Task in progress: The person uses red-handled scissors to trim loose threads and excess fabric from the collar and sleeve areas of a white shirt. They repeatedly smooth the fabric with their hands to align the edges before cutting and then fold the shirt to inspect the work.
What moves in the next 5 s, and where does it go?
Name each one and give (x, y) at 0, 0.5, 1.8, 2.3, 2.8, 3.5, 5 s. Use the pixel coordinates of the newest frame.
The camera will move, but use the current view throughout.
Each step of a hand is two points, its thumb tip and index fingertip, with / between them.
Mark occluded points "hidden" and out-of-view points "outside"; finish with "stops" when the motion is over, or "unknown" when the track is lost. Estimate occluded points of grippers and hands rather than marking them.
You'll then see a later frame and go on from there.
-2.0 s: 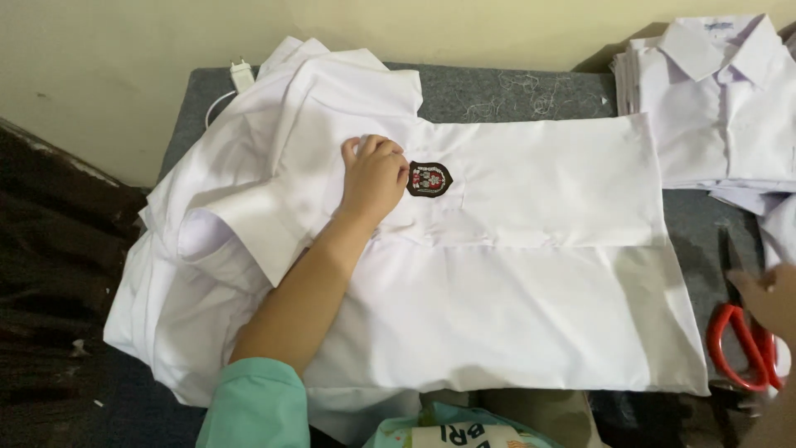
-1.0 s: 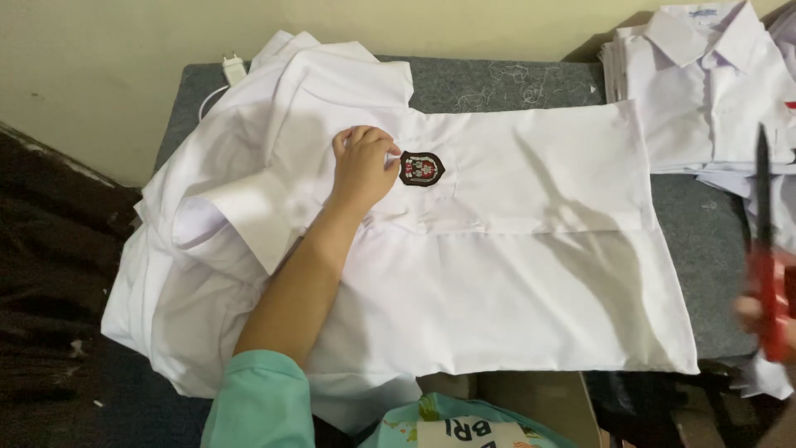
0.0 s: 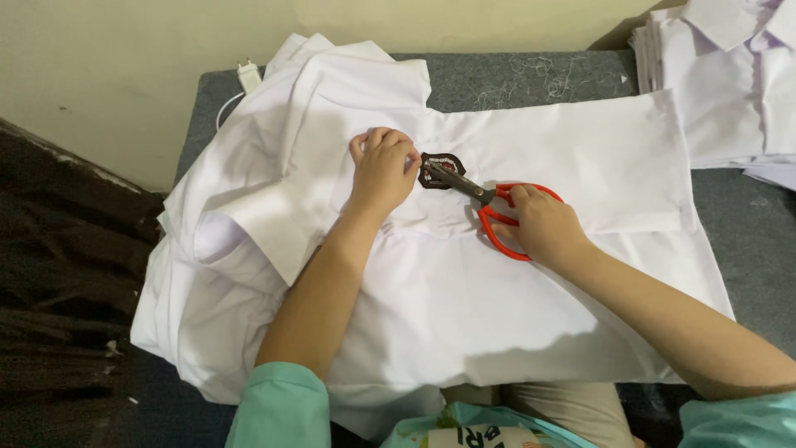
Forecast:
red-handled scissors: (488, 199) (483, 196) (772, 262) (785, 260) (782, 254) (792, 274) (792, 274)
left hand: (416, 165)/(415, 163) (416, 165)/(414, 164) (431, 156)/(430, 160) (486, 84)/(498, 91) (434, 144)/(437, 127) (304, 354)/(253, 348) (680, 288)/(684, 238)
right hand: (493, 230)/(514, 206) (489, 222)/(510, 203) (727, 275)/(775, 300) (749, 279)/(784, 270) (740, 282)/(788, 266) (702, 329)/(733, 335) (694, 234)/(694, 227)

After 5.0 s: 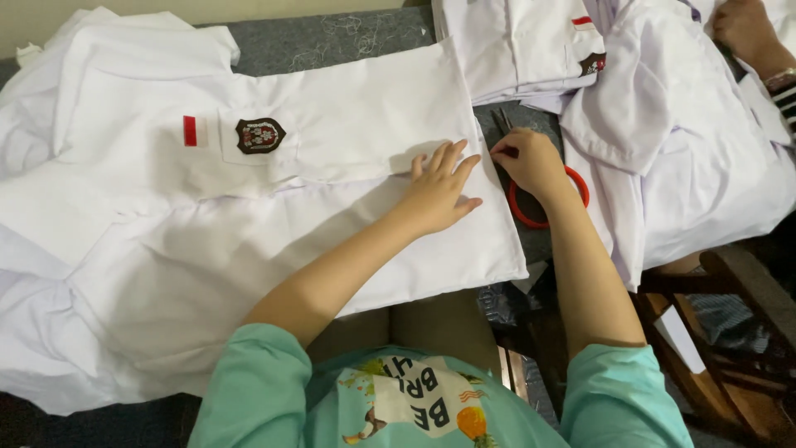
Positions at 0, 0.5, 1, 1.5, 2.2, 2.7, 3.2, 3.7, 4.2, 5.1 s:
left hand: (478, 204)/(476, 160) (484, 201)/(478, 177) (475, 190)/(471, 189) (461, 172)/(449, 133) (456, 217)/(456, 191) (59, 269)/(54, 184) (32, 142)/(54, 131) (100, 228)/(23, 192) (109, 224)/(83, 181) (162, 259)/(159, 261)
right hand: (495, 158)/(495, 152) (454, 83)/(455, 81) outside (464, 77)/(492, 80) (461, 88)/(471, 73) (305, 175)/(298, 165) (148, 229)/(130, 215) (140, 194)/(124, 192) (149, 198)/(141, 199) (522, 146)/(524, 142)

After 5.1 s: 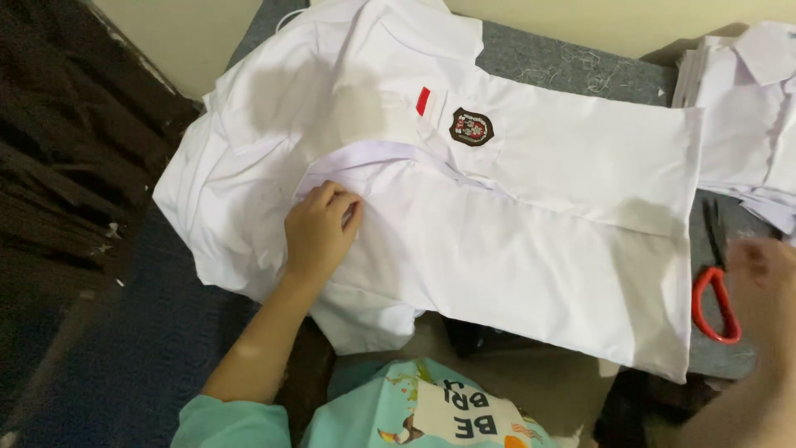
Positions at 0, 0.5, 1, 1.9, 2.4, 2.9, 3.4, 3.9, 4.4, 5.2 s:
red-handled scissors: (723, 269) (727, 270) (778, 311) (418, 250) (411, 246) (433, 263) (445, 274) (429, 282) (408, 270) (399, 260)
left hand: (357, 204)/(355, 205) (368, 198)/(358, 190) (365, 192)/(362, 197) (364, 193)/(360, 189) (366, 193)/(361, 190) (355, 201)/(353, 198) (357, 216)/(364, 212) (357, 206)/(356, 208) (351, 200)/(350, 197) (351, 203)/(352, 200)
right hand: (726, 250)/(726, 246) (710, 286)/(766, 298) outside/(780, 286) (463, 239)/(415, 280) (447, 242)/(411, 282) (433, 301)/(430, 302) (448, 296)/(438, 306) (487, 298)/(433, 330) (456, 256)/(404, 304) (440, 246)/(396, 300)

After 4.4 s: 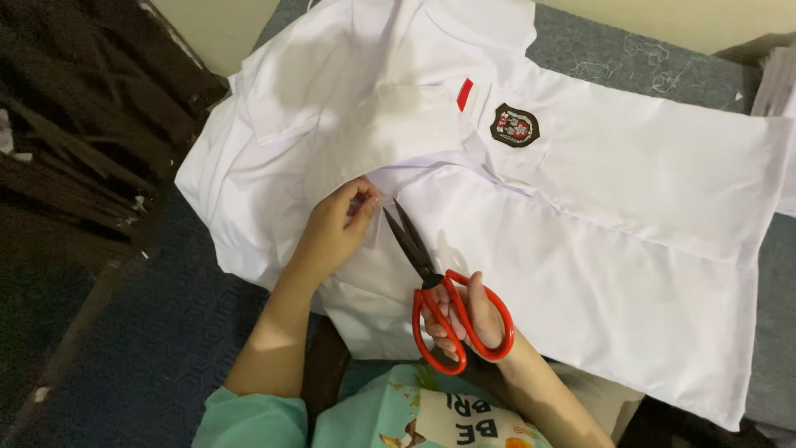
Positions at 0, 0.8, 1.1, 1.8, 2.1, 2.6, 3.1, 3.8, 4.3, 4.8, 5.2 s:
red-handled scissors: (434, 283) (425, 271) (432, 276) outside (764, 308) (795, 301) outside stops
left hand: (377, 200)/(376, 197) (377, 203)/(378, 199) (376, 203)/(377, 200) (597, 117)/(600, 125) (603, 60)/(597, 67) (586, 46)/(610, 41) (421, 192)/(439, 167) (342, 126)/(326, 93) (388, 92)/(400, 52) (404, 99)/(410, 108) (398, 124)/(400, 116)
right hand: (485, 268)/(424, 312) (469, 256)/(417, 307) (472, 268)/(431, 315) (764, 339)/(786, 367) (741, 325)/(769, 330) (787, 321)/outside (760, 303)/(780, 291) (418, 204)/(416, 162) (385, 156)/(389, 142) (394, 144)/(397, 130) (400, 144)/(408, 139)

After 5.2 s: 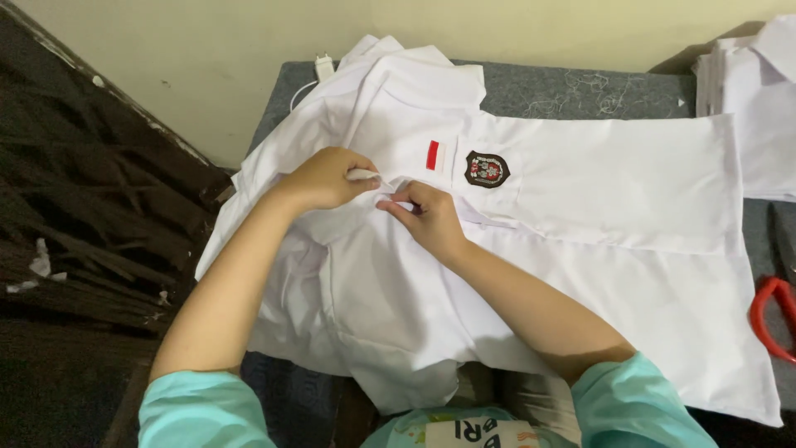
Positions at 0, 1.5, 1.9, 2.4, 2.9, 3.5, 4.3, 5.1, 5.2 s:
left hand: (377, 191)/(378, 183) (377, 192)/(386, 189) (372, 198)/(383, 193) (371, 204)/(381, 196) (371, 222)/(382, 208) (377, 191)/(376, 193) (372, 192)/(373, 193) (371, 183)/(374, 184) (352, 168)/(358, 162)

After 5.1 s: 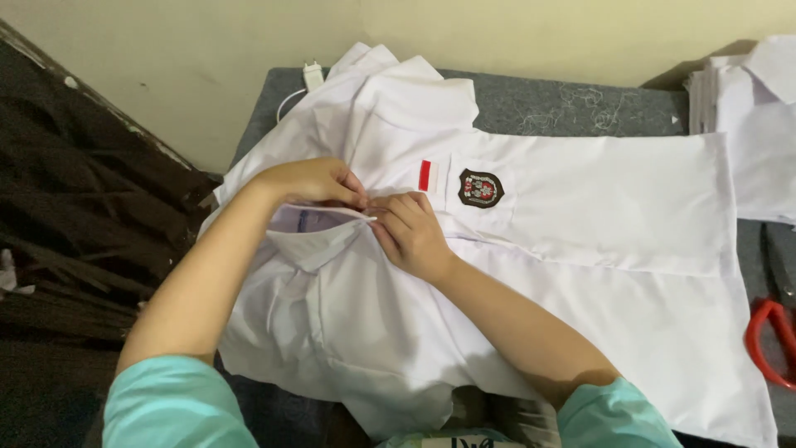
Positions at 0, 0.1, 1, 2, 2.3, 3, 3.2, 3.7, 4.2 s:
left hand: (361, 198)/(364, 198) (342, 184)/(348, 177) (321, 194)/(329, 202) (368, 223)/(332, 199) (322, 215)/(305, 215) (313, 210)/(297, 209) (308, 206)/(271, 182) (402, 219)/(407, 204) (413, 230)/(418, 221)
right hand: (367, 221)/(368, 217) (367, 220)/(367, 212) (358, 235)/(343, 224) (371, 232)/(380, 218) (374, 230)/(382, 214) (391, 224)/(402, 215) (426, 220)/(431, 200) (415, 244)/(416, 234) (418, 242)/(422, 236)

